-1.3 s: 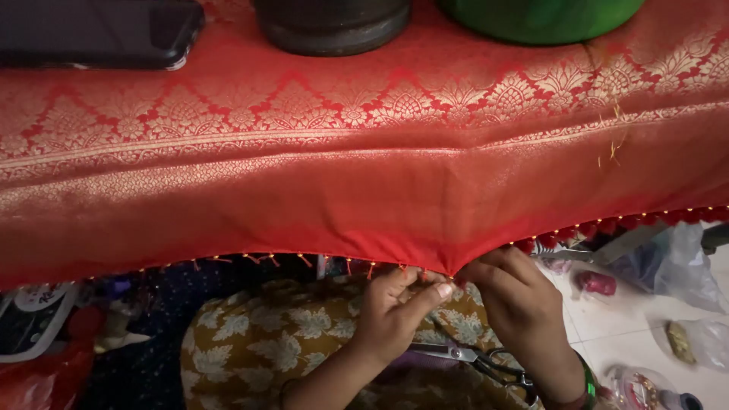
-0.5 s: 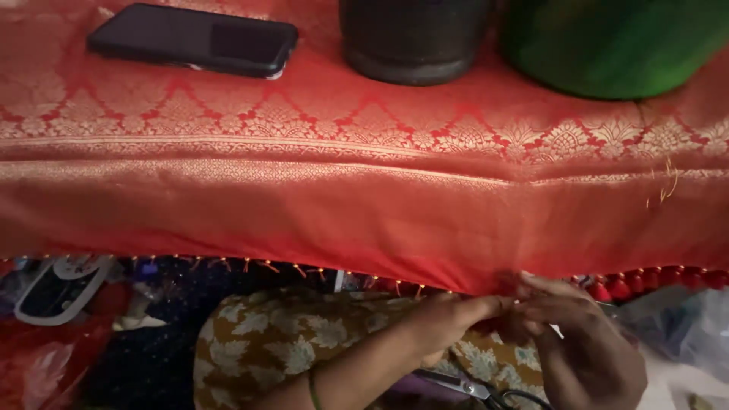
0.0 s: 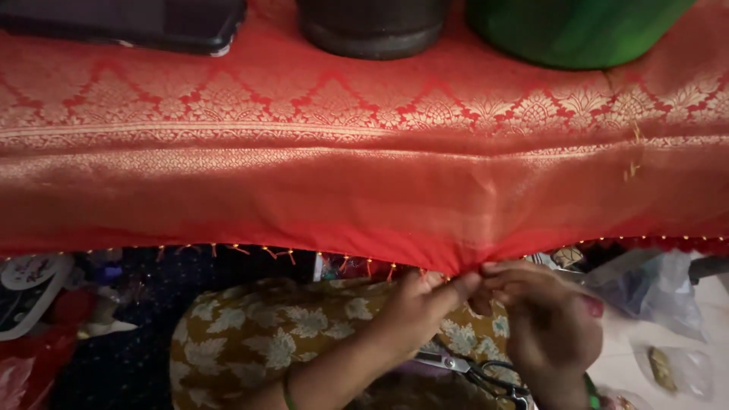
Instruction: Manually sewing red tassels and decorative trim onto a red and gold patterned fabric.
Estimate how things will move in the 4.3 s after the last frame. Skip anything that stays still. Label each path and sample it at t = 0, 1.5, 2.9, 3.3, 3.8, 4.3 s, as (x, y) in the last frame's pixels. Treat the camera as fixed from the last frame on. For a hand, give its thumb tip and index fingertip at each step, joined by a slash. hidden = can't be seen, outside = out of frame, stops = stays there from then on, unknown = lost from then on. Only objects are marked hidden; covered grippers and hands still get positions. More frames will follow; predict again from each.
pink plastic comb: (421, 369) (421, 369) (383, 389) (464, 334) (532, 280) outside
red tassel thread bundle with needle: (483, 294) (454, 331) (442, 266) (440, 276) (433, 275) (446, 256)
red and gold patterned fabric: (399, 148) (404, 142) (399, 168) (386, 118) (387, 108) (387, 99)
left hand: (473, 279)/(488, 285) (458, 284)/(466, 272) (459, 243)/(468, 248) (453, 239)/(460, 251) (449, 238)/(454, 243) (447, 265)/(457, 270)
right hand: (499, 288)/(508, 283) (495, 375)/(483, 374) (402, 396)/(386, 375) (470, 342)/(443, 331) (497, 277)/(475, 266) (438, 383)/(448, 366)

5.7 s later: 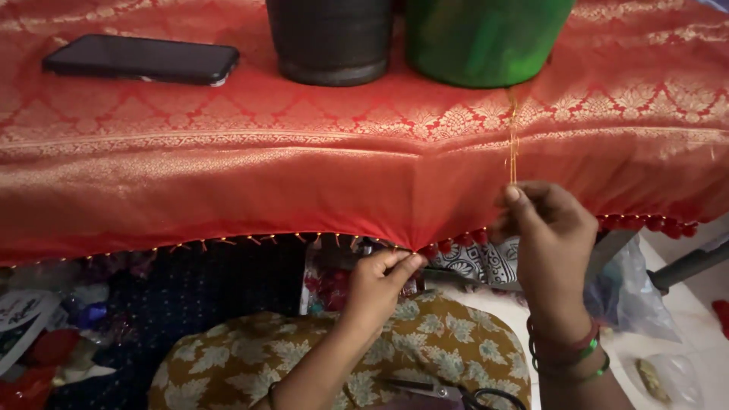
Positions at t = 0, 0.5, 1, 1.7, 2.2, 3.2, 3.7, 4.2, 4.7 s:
red tassel thread bundle with needle: (415, 268) (421, 275) (410, 295) (398, 293) (386, 304) (395, 262) (394, 265) (392, 268) (376, 273)
thin gold thread: (513, 159) (450, 288) (434, 279) (411, 268) (412, 269) (412, 272) hidden hidden hidden
red and gold patterned fabric: (353, 146) (354, 149) (343, 149) (331, 150) (332, 143) (328, 145) (316, 146) (331, 149) (337, 149)
left hand: (417, 260)/(421, 260) (420, 264)/(429, 268) (407, 258)/(418, 262) (402, 255)/(413, 259) (406, 267)/(404, 261) (392, 266)/(396, 258) (375, 266)/(373, 259) (390, 271)/(391, 265) (397, 270)/(394, 268)
right hand: (514, 192)/(507, 190) (440, 321)/(434, 312) (565, 297)/(562, 290) (410, 296)/(414, 277) (400, 247)/(391, 239) (442, 286)/(433, 279) (366, 245)/(362, 232) (403, 287)/(392, 274) (400, 253)/(397, 234)

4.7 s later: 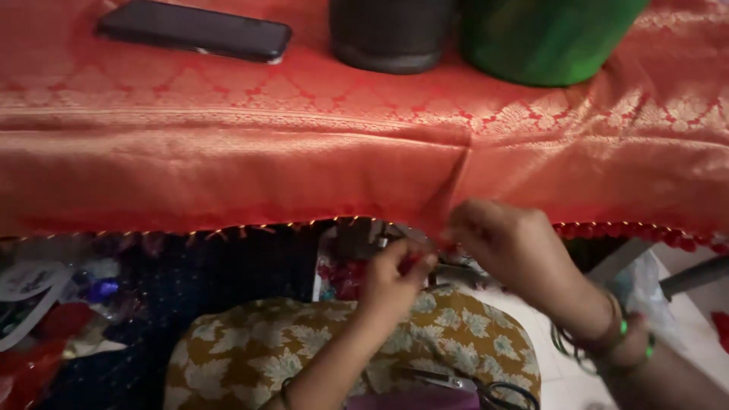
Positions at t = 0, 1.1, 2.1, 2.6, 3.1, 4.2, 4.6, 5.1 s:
red tassel thread bundle with needle: (410, 262) (435, 272) (436, 280) (447, 263) (431, 273) (439, 258) (445, 263) (452, 271)
thin gold thread: hidden hidden (436, 260) (447, 256) (442, 255) (452, 262) hidden hidden
red and gold patterned fabric: (376, 132) (388, 145) (383, 143) (394, 143) (390, 145) (392, 146) (404, 146) (398, 147)
right hand: (447, 244)/(445, 224) (451, 257)/(448, 261) (452, 263)/(449, 264) (453, 263)/(451, 257) (451, 264)/(448, 259) (467, 276)/(462, 265) (485, 253)/(482, 235) (463, 267)/(458, 251)

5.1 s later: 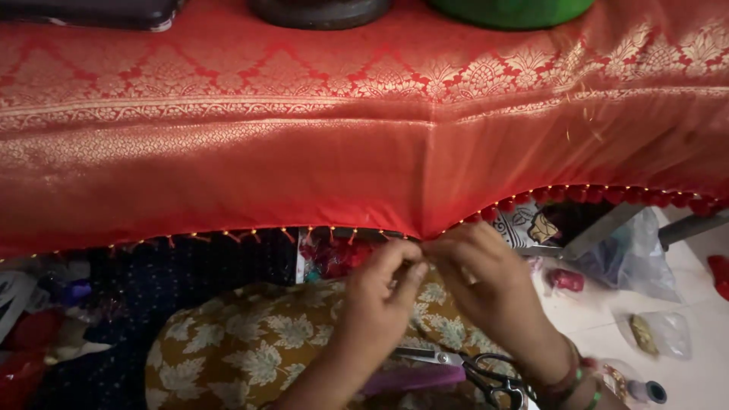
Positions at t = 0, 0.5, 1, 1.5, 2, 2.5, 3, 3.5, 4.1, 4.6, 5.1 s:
red tassel thread bundle with needle: (430, 267) (439, 279) (425, 263) (427, 261) (420, 281) (427, 273) (423, 285) (420, 299) (428, 261) stops
thin gold thread: hidden hidden hidden (424, 258) (429, 253) (434, 257) (439, 261) (444, 265) (422, 256) (419, 264) (431, 249)
left hand: (423, 268)/(421, 264) (418, 289)/(427, 273) (425, 282)/(417, 265) (411, 261)/(402, 263) (416, 258)/(412, 261) (423, 258)/(424, 255) (421, 265)/(412, 259) (434, 268)/(430, 263) (402, 250)/(399, 253) (408, 260)/(405, 262) (405, 250)/(396, 251)
right hand: (438, 265)/(431, 248) (459, 242)/(442, 219) (433, 268)/(430, 265) (451, 268)/(437, 255) (457, 268)/(443, 252) (447, 257)/(446, 234) (435, 265)/(431, 246) (459, 264)/(456, 261) (455, 261)/(462, 261) (428, 270)/(435, 237) (447, 259)/(452, 254)

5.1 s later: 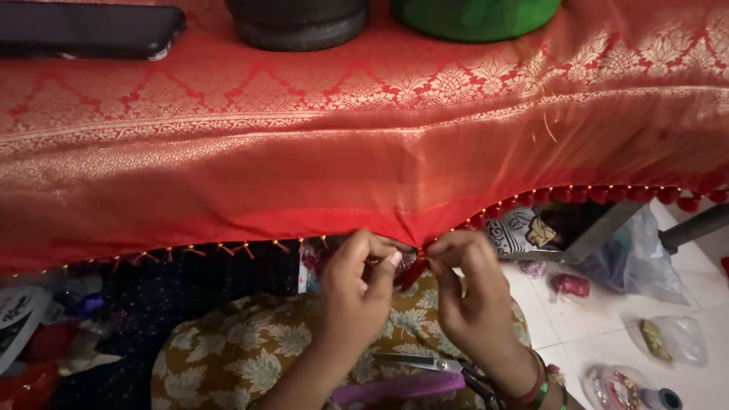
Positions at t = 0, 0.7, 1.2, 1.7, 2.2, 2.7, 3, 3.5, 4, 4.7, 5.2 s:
black-handled metal scissors: (453, 366) (453, 366) (453, 366) (453, 366) (453, 366) (453, 366) (453, 366) (451, 356) (505, 391) (520, 328) (525, 277)
red tassel thread bundle with needle: (411, 273) hidden hidden (411, 277) (413, 277) (414, 277) (414, 277) (401, 251) (401, 245) (397, 239) (408, 260)
thin gold thread: (419, 254) hidden hidden hidden (434, 270) (420, 261) (414, 256) hidden hidden hidden hidden
left hand: (394, 255)/(385, 256) (420, 261)/(424, 251) (407, 259)/(402, 259) (397, 266)/(393, 264) (422, 273)/(416, 267) (394, 258)/(394, 259) (393, 260)/(389, 261) (402, 276)/(399, 276) (394, 241)/(391, 241) (388, 232)/(385, 226) (411, 236)/(420, 238)
right hand: (435, 264)/(439, 259) (449, 273)/(438, 261) (427, 262)/(439, 214) (414, 260)/(410, 246) (444, 281)/(437, 262) (457, 259)/(463, 258) (440, 267)/(442, 263) (477, 361)/(466, 343) outside (535, 375)/(547, 359) (554, 341)/(560, 287)

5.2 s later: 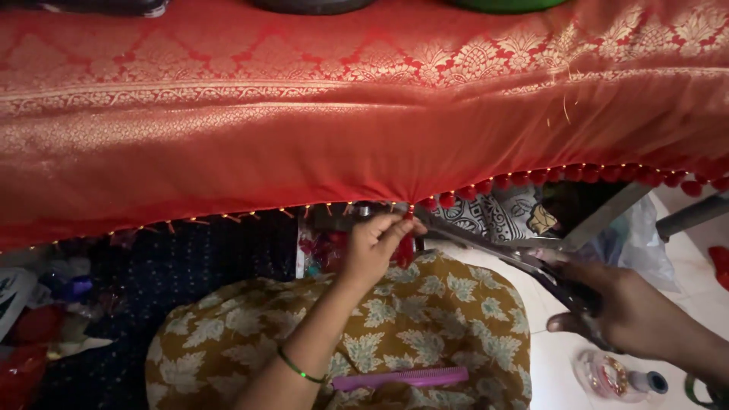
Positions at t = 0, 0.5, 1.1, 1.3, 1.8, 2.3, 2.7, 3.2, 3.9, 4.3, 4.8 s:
black-handled metal scissors: (524, 262) (479, 242) (452, 338) (447, 333) stops
red tassel thread bundle with needle: (406, 246) (398, 242) (356, 325) (355, 336) (351, 300) (430, 250) (448, 257) (424, 250) hidden hidden hidden
red and gold patterned fabric: (347, 107) (334, 108) (323, 117) (323, 117) (323, 117) (353, 126) (349, 133) (341, 136) (338, 131) (334, 126) (333, 127)
left hand: (408, 222)/(416, 224) (399, 231)/(403, 234) (349, 328)/(358, 332) (347, 326)/(356, 329) (338, 282)/(349, 285) (411, 229)/(406, 213) (418, 226)/(412, 216) (393, 226)/(395, 221) (402, 262)/(400, 257) stops
right hand: (548, 325)/(554, 273) (505, 294)/(518, 260) (504, 344)/(489, 335) (410, 321)/(394, 309) (357, 294)/(336, 284) (437, 239)/(442, 226) (459, 241)/(463, 235) (440, 245)/(443, 236) (436, 258)/(420, 239) (428, 257)/(418, 243) (424, 254)/(418, 244)

